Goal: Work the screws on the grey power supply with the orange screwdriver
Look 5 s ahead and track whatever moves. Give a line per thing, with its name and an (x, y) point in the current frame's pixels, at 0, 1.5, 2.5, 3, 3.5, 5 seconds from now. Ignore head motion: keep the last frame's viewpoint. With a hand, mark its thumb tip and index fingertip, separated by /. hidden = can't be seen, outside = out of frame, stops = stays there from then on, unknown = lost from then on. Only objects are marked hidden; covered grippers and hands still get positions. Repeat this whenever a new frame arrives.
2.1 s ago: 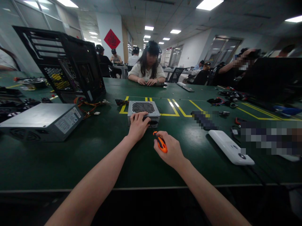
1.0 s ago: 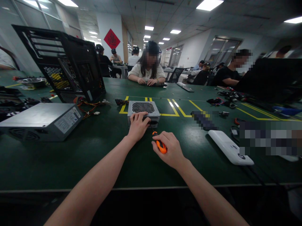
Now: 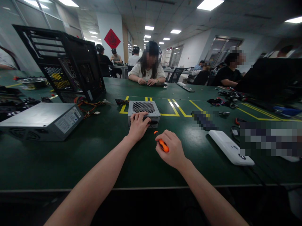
orange and black screwdriver: (161, 141) (167, 139) (168, 142) (168, 142) (169, 141) (170, 144)
left hand: (147, 124)/(150, 122) (148, 124)/(149, 123) (148, 124)/(150, 123) (152, 126)/(152, 125) (153, 128)/(157, 126) (152, 122)/(156, 125)
right hand: (158, 144)/(157, 142) (164, 138)/(163, 138) (166, 145)/(164, 143) (166, 142)/(164, 140) (166, 141)/(166, 137) (168, 145)/(166, 142)

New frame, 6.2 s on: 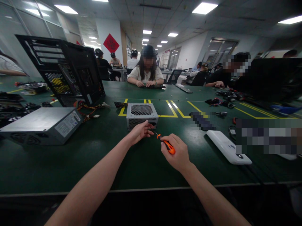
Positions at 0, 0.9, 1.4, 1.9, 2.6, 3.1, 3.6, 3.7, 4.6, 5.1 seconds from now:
orange and black screwdriver: (166, 144) (166, 143) (166, 143) (172, 140) (172, 140) (172, 140) (171, 140) (171, 140) (169, 126) (167, 128)
left hand: (148, 121)/(153, 126) (149, 125)/(152, 126) (148, 128)/(148, 124) (148, 132)/(149, 131) (150, 128)/(152, 126) (150, 132)/(150, 132) (151, 131)/(151, 131) (151, 131)/(151, 130) (156, 136)/(158, 135) (160, 143)/(163, 140)
right hand: (163, 144)/(161, 142) (164, 144)/(162, 141) (165, 144)/(162, 141) (170, 140)/(168, 138) (170, 139)/(168, 138) (170, 139)/(167, 138) (168, 139)/(167, 138) (168, 139)/(167, 138) (171, 133)/(165, 128) (169, 134)/(164, 129)

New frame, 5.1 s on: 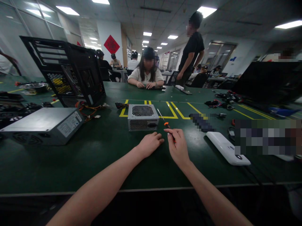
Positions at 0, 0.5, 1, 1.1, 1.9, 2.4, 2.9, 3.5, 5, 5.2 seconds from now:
orange and black screwdriver: (168, 129) (170, 132) (168, 150) (167, 151) (170, 151) (168, 147) (168, 146) stops
left hand: (161, 143)/(164, 141) (161, 142)/(163, 142) (153, 127)/(155, 124) (154, 126)/(155, 124) (154, 128)/(157, 127) (153, 130)/(156, 127) (154, 130)/(156, 127) (153, 130)/(156, 126) (152, 126)/(156, 118) (153, 126)/(156, 118)
right hand: (170, 135)/(165, 130) (170, 136)/(165, 131) (169, 154)/(169, 143) (168, 157)/(167, 145) (171, 149)/(167, 145) (168, 143)/(166, 141) (168, 142)/(166, 140) (166, 143)/(168, 142) (163, 140)/(164, 142) (167, 139)/(162, 140)

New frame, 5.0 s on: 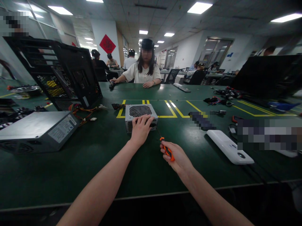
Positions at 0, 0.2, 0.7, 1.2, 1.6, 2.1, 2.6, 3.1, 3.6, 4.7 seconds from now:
orange and black screwdriver: (166, 147) (166, 146) (167, 147) (166, 147) (166, 147) (179, 160) (176, 164) (168, 163) (168, 161) (161, 151)
left hand: (150, 127)/(154, 118) (151, 127)/(154, 118) (152, 127)/(154, 118) (153, 126)/(154, 118) (153, 126)/(153, 118) (155, 132)/(158, 130) (159, 136)/(160, 137) (157, 128)/(159, 129) (156, 128)/(158, 129) (149, 133)/(153, 129)
right hand: (162, 141)/(163, 143) (166, 140)/(161, 142) (165, 140)/(162, 141) (164, 139)/(163, 141) (165, 140)/(160, 142) (177, 154)/(171, 154) (175, 157)/(168, 159) (167, 153)/(162, 156) (165, 152)/(162, 154) (159, 144)/(157, 147)

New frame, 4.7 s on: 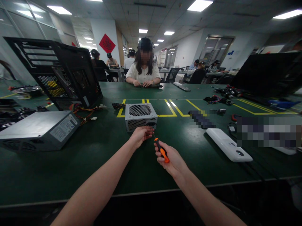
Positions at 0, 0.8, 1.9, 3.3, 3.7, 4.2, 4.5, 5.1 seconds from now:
orange and black screwdriver: (160, 149) (157, 147) (157, 146) (157, 146) (157, 146) (165, 145) stops
left hand: (149, 132)/(153, 128) (149, 131)/(153, 128) (148, 131)/(152, 128) (146, 125)/(146, 114) stops
right hand: (159, 142)/(157, 145) (154, 140)/(153, 144) (156, 139)/(152, 142) (154, 137)/(152, 140) (154, 138)/(149, 141) (163, 138)/(158, 140) (162, 138)/(158, 140) (165, 138)/(164, 137)

